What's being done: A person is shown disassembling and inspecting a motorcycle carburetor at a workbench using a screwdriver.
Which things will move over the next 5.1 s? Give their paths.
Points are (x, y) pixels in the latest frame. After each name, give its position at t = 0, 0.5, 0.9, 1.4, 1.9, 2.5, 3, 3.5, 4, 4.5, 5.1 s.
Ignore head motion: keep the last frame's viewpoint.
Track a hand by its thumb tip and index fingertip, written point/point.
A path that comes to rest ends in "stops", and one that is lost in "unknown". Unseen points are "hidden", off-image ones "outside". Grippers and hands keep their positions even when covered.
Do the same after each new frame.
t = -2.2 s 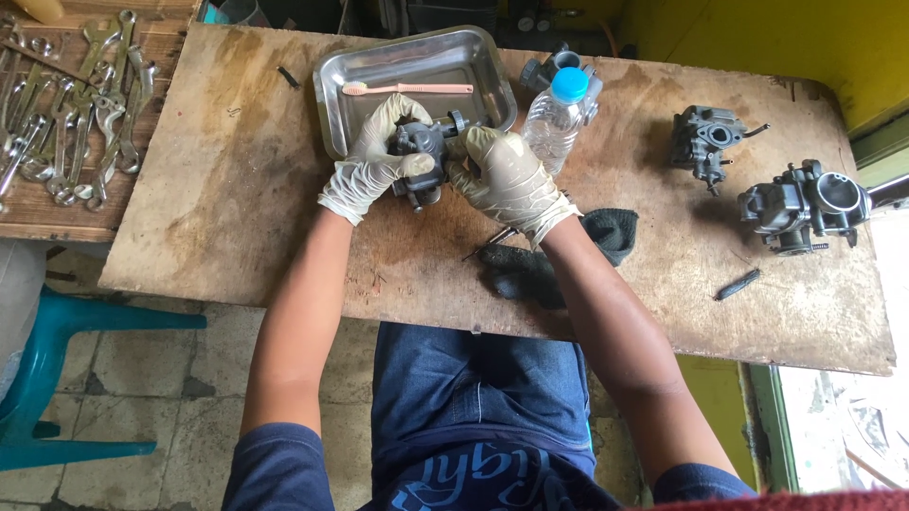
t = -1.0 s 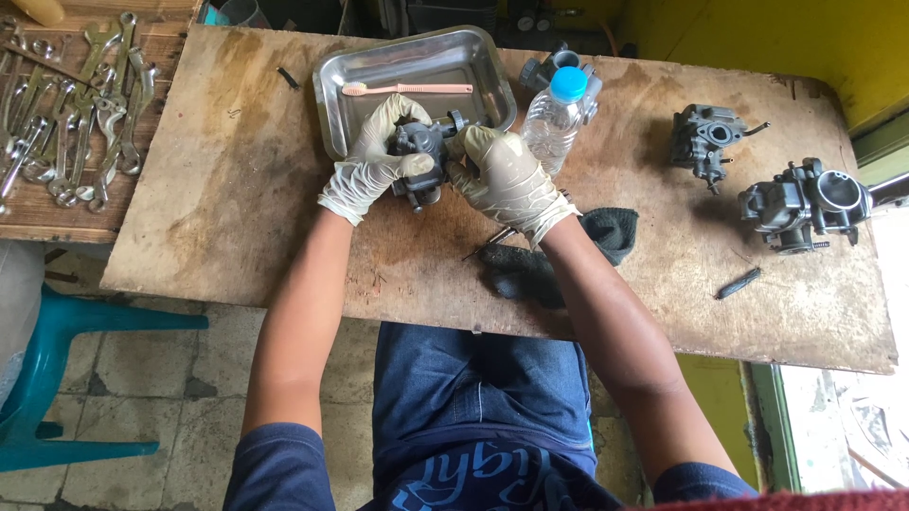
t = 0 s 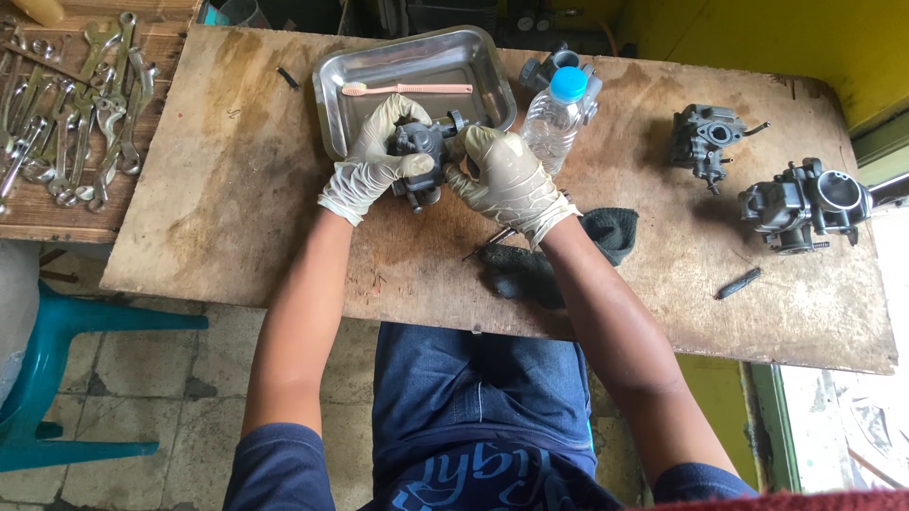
left hand: (428, 159)/(422, 123) (428, 160)/(423, 124) (429, 159)/(423, 125) (429, 158)/(424, 125) (429, 158)/(424, 123) (429, 161)/(424, 126) (437, 162)/(426, 117) (433, 158)/(443, 101) (410, 154)/(436, 88) (373, 211)/(392, 154) (347, 240)/(362, 189)
right hand: (454, 165)/(475, 165) (455, 165)/(472, 165) (456, 166)/(474, 165) (455, 163)/(474, 166) (454, 164)/(476, 165) (457, 156)/(458, 154) stops

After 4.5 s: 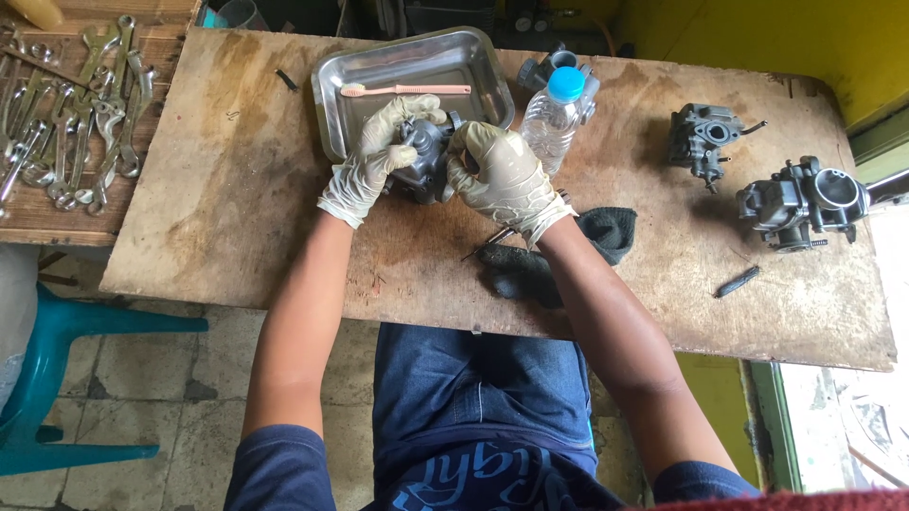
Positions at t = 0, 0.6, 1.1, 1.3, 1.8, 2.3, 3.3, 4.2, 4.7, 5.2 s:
left hand: (372, 215)/(392, 158) (347, 244)/(361, 192) (408, 156)/(417, 110) (409, 154)/(418, 111) (416, 150)/(420, 120) (414, 145)/(427, 112) (420, 138)/(436, 121) (407, 128)/(427, 114) (428, 166)/(438, 127) (437, 161)/(435, 114)

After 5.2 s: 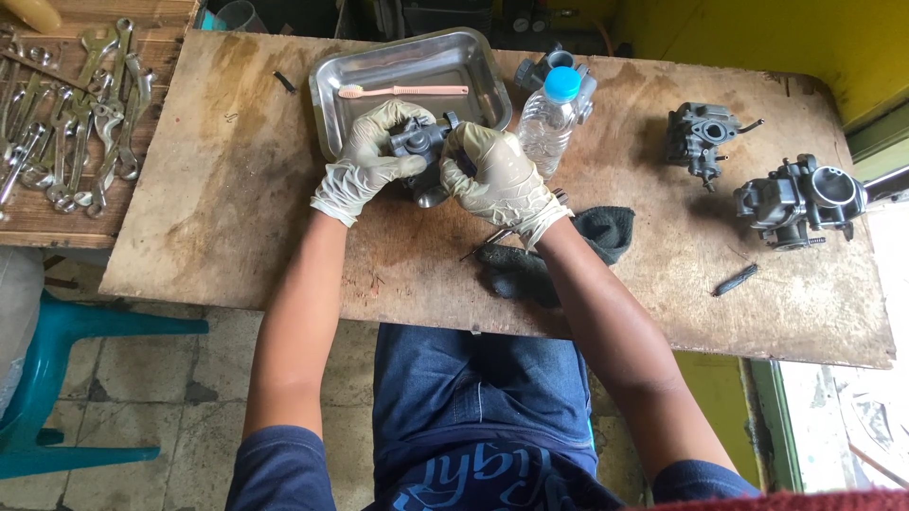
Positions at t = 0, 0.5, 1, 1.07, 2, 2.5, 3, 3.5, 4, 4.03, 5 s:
purple-handled screwdriver with red collar: hidden hidden hidden hidden hidden (483, 168) (503, 203) (500, 205) (504, 216) stops
left hand: (434, 160)/(431, 114) (437, 162)/(434, 121) (432, 156)/(432, 123) (432, 156)/(433, 123) (418, 157)/(432, 127) (416, 135)/(429, 119) (423, 143)/(430, 119) (418, 134)/(425, 122) stops
right hand: (456, 162)/(442, 151) (451, 160)/(445, 156) (451, 161)/(444, 156) (451, 161)/(444, 156) (447, 160)/(444, 153) (459, 142)/(451, 142) (466, 130)/(462, 126) (461, 139)/(455, 134) (450, 157)/(450, 153) (452, 156)/(451, 151) (458, 162)/(445, 149)

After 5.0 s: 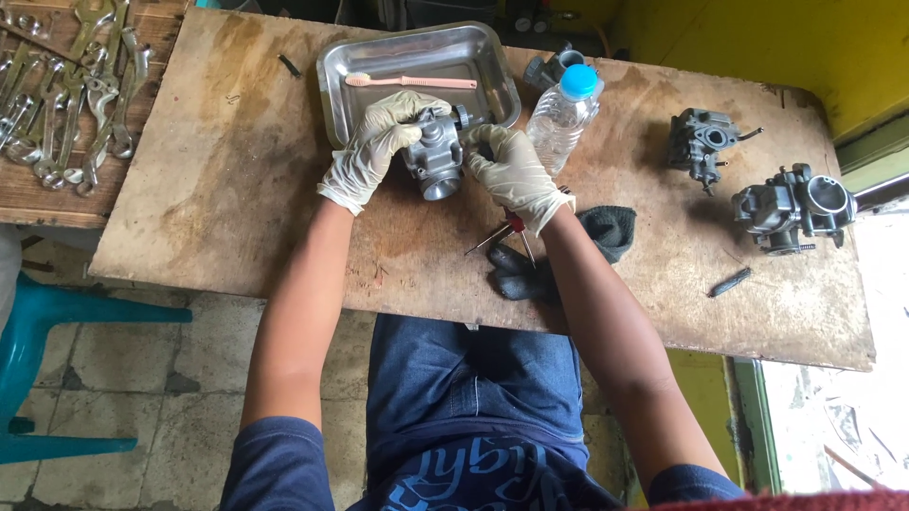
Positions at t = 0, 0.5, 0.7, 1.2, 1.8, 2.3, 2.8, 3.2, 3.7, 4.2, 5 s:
grey metal carburetor: (435, 153) (433, 156) (432, 155) (429, 152) (433, 157) (437, 159) (435, 160) (430, 165) (415, 167) (409, 158) (450, 148)
purple-handled screwdriver with red collar: (511, 213) (509, 213) (509, 212) (508, 212) (515, 217) (518, 216) (516, 237) (509, 230) (498, 221) (493, 195) (557, 90)
left hand: (435, 123)/(445, 111) (441, 124)/(450, 110) (416, 118)/(444, 96) (385, 72)/(411, 59) (402, 120)/(425, 76) (420, 135)/(434, 93) (438, 163)/(439, 118) (432, 147)/(430, 117) (411, 156)/(417, 122) (396, 129)/(402, 106) (457, 117)/(468, 123)
right hand: (468, 156)/(456, 142) (459, 167)/(457, 121) (449, 171)/(443, 129) (447, 172)/(447, 110) (461, 173)/(457, 130) (490, 160)/(471, 144) (468, 165)/(468, 158) (466, 164)/(463, 158) (459, 142)/(457, 139) (452, 109)/(445, 104) outside/(552, 6)

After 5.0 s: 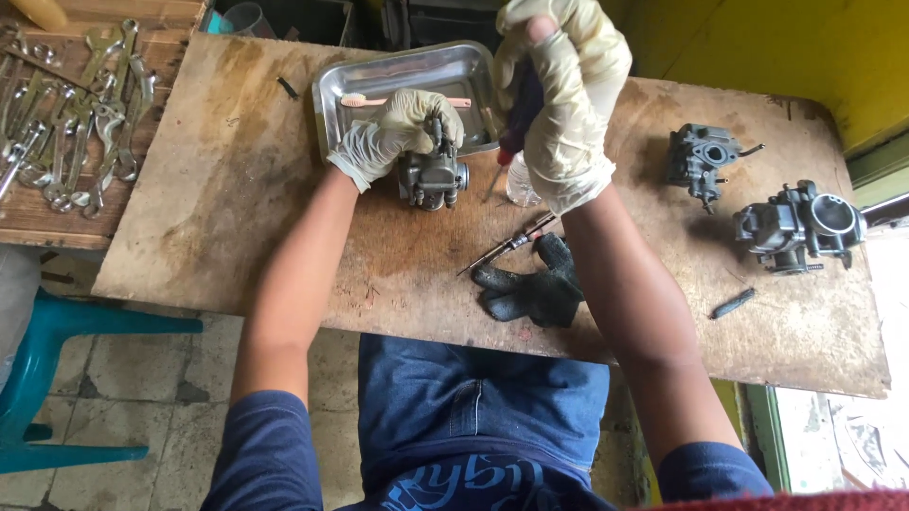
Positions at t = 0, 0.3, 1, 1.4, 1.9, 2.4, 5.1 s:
purple-handled screwdriver with red collar: (517, 125) (504, 101) (478, 97) (473, 95) (472, 94) (455, 93) (465, 96)
right hand: (533, 22)/(510, 40) (526, 5)/(495, 24) (498, 13)/(475, 31) (490, 15)/(472, 36) (491, 19)/(472, 39) (477, 3)/(466, 27) (475, 54)/(458, 53)

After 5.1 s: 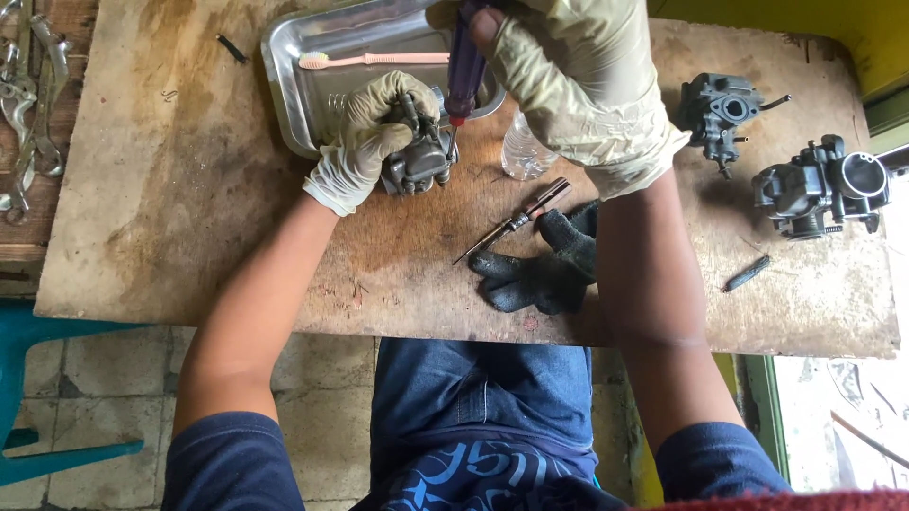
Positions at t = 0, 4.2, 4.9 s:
right hand: (474, 21)/(451, 18) (440, 30)/(456, 10) (473, 7)/(526, 84)

